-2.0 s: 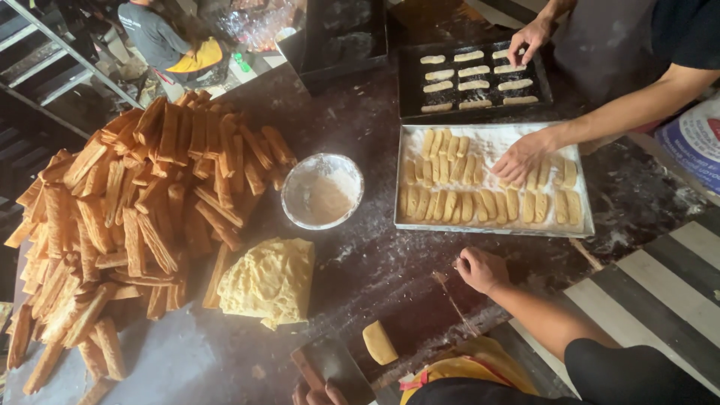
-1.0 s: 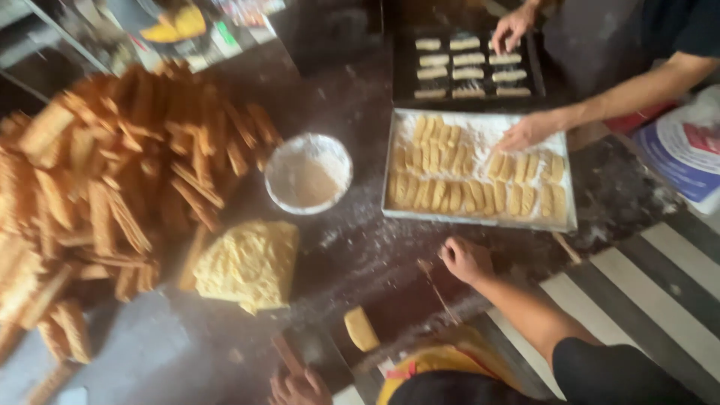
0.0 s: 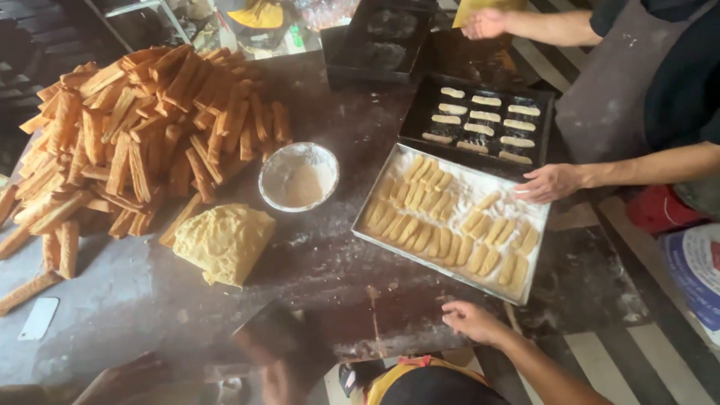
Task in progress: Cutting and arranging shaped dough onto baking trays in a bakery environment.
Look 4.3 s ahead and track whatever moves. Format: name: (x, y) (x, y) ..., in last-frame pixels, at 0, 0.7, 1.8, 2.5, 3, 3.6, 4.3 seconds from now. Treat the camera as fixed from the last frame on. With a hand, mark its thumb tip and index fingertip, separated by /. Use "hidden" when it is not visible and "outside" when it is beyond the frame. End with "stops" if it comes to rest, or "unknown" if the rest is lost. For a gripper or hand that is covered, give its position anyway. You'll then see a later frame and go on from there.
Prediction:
wooden-handled dough scraper: hidden (373, 317) (382, 300) (273, 332) (280, 323) (286, 294) (278, 321)
small yellow dough block: (295, 314) (295, 314) (295, 314) (265, 303) (273, 314) stops
right hand: (442, 318)/(439, 308) (445, 335)/(451, 308) (460, 321)/(459, 293) (349, 339)/(351, 325) (296, 322)/(297, 310) (301, 321)/(302, 320) (297, 319)/(298, 308)

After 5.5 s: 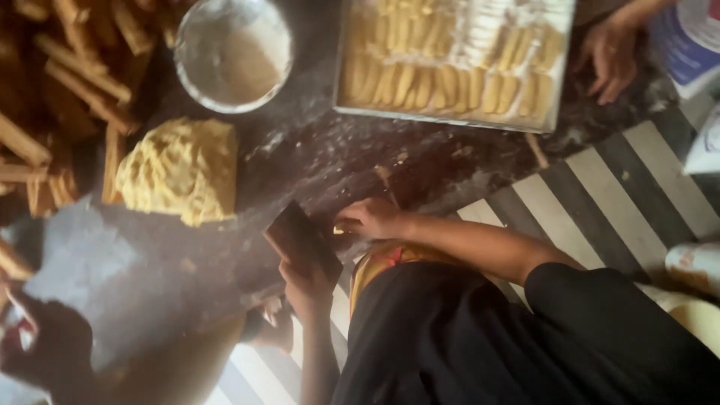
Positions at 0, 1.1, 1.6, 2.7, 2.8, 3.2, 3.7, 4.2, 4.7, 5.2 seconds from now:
wooden-handled dough scraper: (302, 242) (296, 246) (298, 237) (296, 235) (296, 235) (289, 215) (289, 225) (290, 235) (318, 218) (317, 223)
small yellow dough block: hidden (316, 241) (319, 240) (316, 237) (316, 239) hidden hidden hidden (283, 245) (294, 238)
yellow dough slice: hidden hidden hidden (328, 245) (327, 247) (330, 244) (333, 240) (406, 153) (509, 29) outside
left hand: (315, 259)/(289, 254) (309, 252)/(290, 250) (312, 259)/(298, 250) (310, 258)/(297, 249) (311, 260)/(298, 250) (307, 237)/(294, 235) (315, 241)/(290, 240) (302, 252)/(275, 247) (322, 238)/(300, 225) (326, 237)/(298, 226)
right hand: (341, 225)/(339, 218) (346, 218)/(339, 206) (312, 228)/(309, 220) (313, 225)/(309, 215) (312, 225)/(306, 219) (307, 232)/(311, 230) (320, 223)/(321, 224) (332, 224)/(323, 216) (503, 32)/(499, 30) (378, 162)/(374, 154)

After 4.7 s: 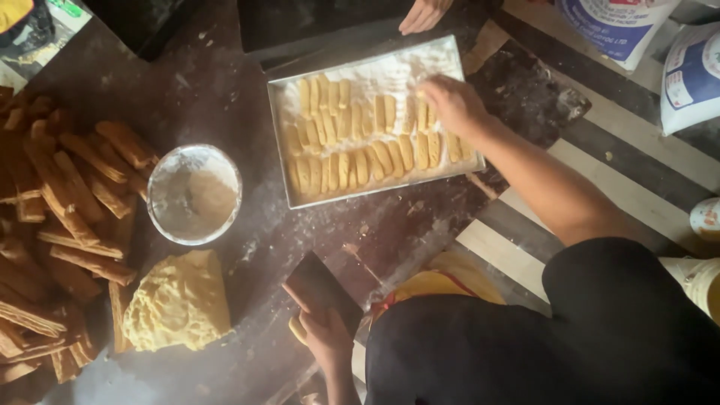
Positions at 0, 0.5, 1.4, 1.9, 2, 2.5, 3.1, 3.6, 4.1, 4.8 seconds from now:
wooden-handled dough scraper: (322, 292) (322, 298) (304, 295) (308, 293) (309, 291) (284, 291) (311, 334) (322, 323) (348, 275) (364, 273)
small yellow dough block: (296, 328) (304, 318) (320, 299) (316, 303) (318, 303) (311, 305) stops
yellow dough slice: (421, 94) (450, 38) (450, 38) (450, 38) (450, 38) (450, 38) (450, 38) (450, 38) (450, 38) hidden
left hand: (330, 311)/(308, 304) (333, 309)/(305, 306) (325, 312)/(309, 307) (329, 313)/(312, 306) (328, 309)/(313, 304) (311, 301)/(285, 303) (329, 340)/(306, 345) (334, 333)/(307, 336) (357, 290)/(333, 286) (384, 278)/(373, 289)
right hand: (421, 94)/(417, 94) (359, 226)/(353, 220) (322, 288)/(320, 285) (318, 291)/(321, 290) (317, 292)/(323, 290) (340, 272)/(328, 268) (333, 288)/(320, 272) (342, 290)/(334, 278) (416, 87)/(418, 92) (408, 208)/(401, 205)

